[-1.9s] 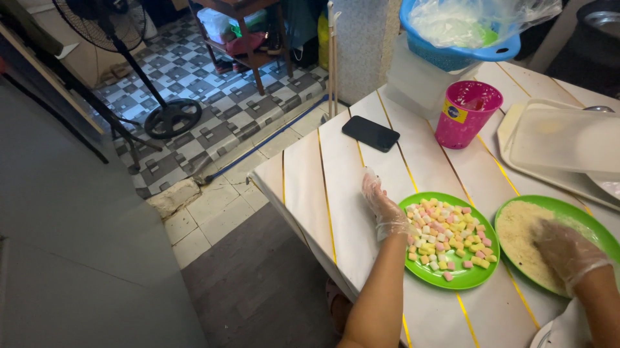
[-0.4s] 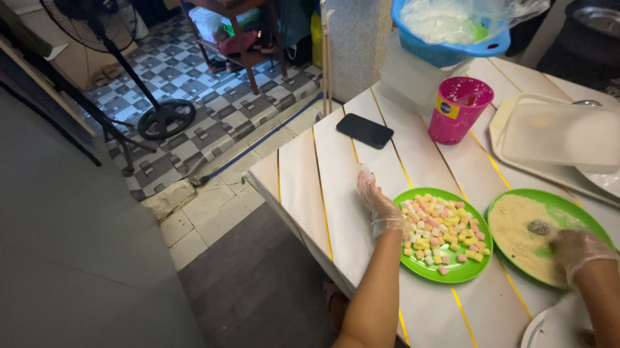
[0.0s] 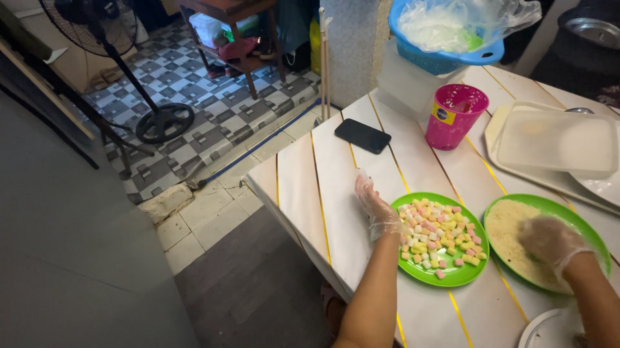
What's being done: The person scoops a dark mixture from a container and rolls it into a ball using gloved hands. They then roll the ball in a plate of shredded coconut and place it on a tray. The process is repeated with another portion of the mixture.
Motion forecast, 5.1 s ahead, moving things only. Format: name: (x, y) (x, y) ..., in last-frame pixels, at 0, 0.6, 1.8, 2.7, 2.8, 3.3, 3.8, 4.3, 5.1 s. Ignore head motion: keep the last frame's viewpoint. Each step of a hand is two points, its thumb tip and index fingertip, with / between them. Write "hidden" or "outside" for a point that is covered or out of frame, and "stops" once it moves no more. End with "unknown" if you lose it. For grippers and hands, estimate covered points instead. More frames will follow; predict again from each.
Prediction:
left hand: (370, 187)/(363, 176) (371, 187)/(371, 178) (354, 184)/(353, 176) (355, 185)/(349, 176) (355, 185)/(349, 175) (360, 186)/(354, 177) (383, 189)/(375, 175) (409, 194)/(408, 174) (414, 194)/(412, 176)
right hand: (543, 238)/(530, 230) (538, 233)/(534, 242) (581, 252)/(600, 238) outside outside outside outside outside outside

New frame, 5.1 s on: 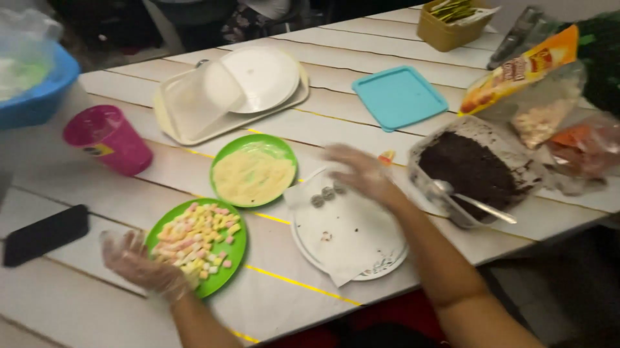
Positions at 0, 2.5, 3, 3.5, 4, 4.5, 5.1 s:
metal spoon: (470, 201) (447, 174) (457, 177) (460, 174) (384, 178) (323, 201) (326, 201)
portion of dark chocolate mixture: hidden hidden hidden hidden (348, 175) (294, 206) (299, 207)
right hand: (330, 177)/(324, 156) (462, 173)/(447, 167) (479, 187)/(472, 185) (493, 173)/(491, 179) (412, 185)/(403, 173) (351, 196)/(359, 197) (351, 196)/(339, 200)

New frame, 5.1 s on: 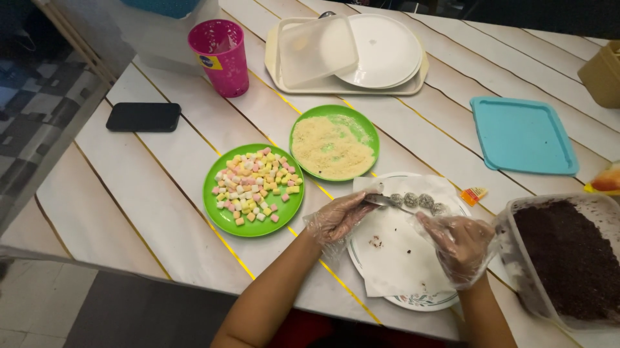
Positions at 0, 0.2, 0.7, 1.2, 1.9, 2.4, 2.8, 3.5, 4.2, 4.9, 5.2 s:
metal spoon: (399, 207) (399, 206) (538, 187) (534, 265) stops
portion of dark chocolate mixture: (369, 199) (369, 198) (346, 182) (350, 181) (331, 196) hidden hidden (322, 199) (331, 186) hidden hidden
left hand: (365, 192)/(375, 190) (365, 190)/(375, 186) (336, 172)/(347, 173) (338, 177)/(352, 163) (317, 171)/(345, 159) (319, 170)/(344, 156) (313, 171)/(341, 154) stops
right hand: (432, 216)/(419, 214) (433, 214)/(417, 214) (529, 199)/(501, 230) (571, 168)/(539, 189) (332, 199)/(335, 181) (333, 211)/(329, 187) (344, 217)/(339, 195) (330, 216)/(328, 186) (336, 229)/(325, 195) (348, 224)/(343, 182) (321, 226)/(314, 189)

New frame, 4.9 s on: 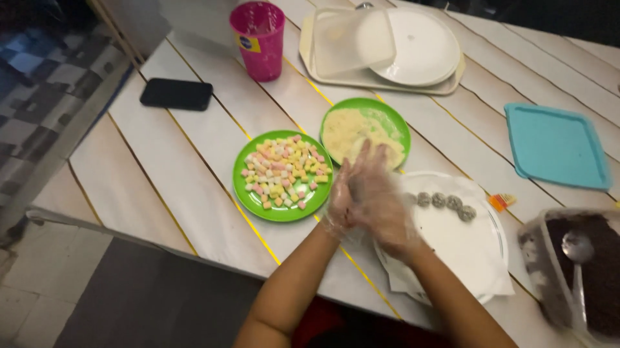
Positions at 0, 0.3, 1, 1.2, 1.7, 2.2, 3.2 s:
portion of dark chocolate mixture: hidden hidden (251, 161) (251, 158) (265, 156) (314, 163) (330, 176)
left hand: (344, 158)/(369, 141) (346, 158)/(372, 143) (226, 151)/(234, 129) (218, 151)/(228, 119) (234, 143)/(249, 114) (293, 142)/(313, 122) (319, 142)/(341, 129)
right hand: (384, 217)/(380, 174) (353, 216)/(348, 180) (355, 158)/(347, 149) (312, 185)/(304, 177) (308, 181)/(308, 182) (330, 160)/(334, 150) (330, 172)/(332, 167)

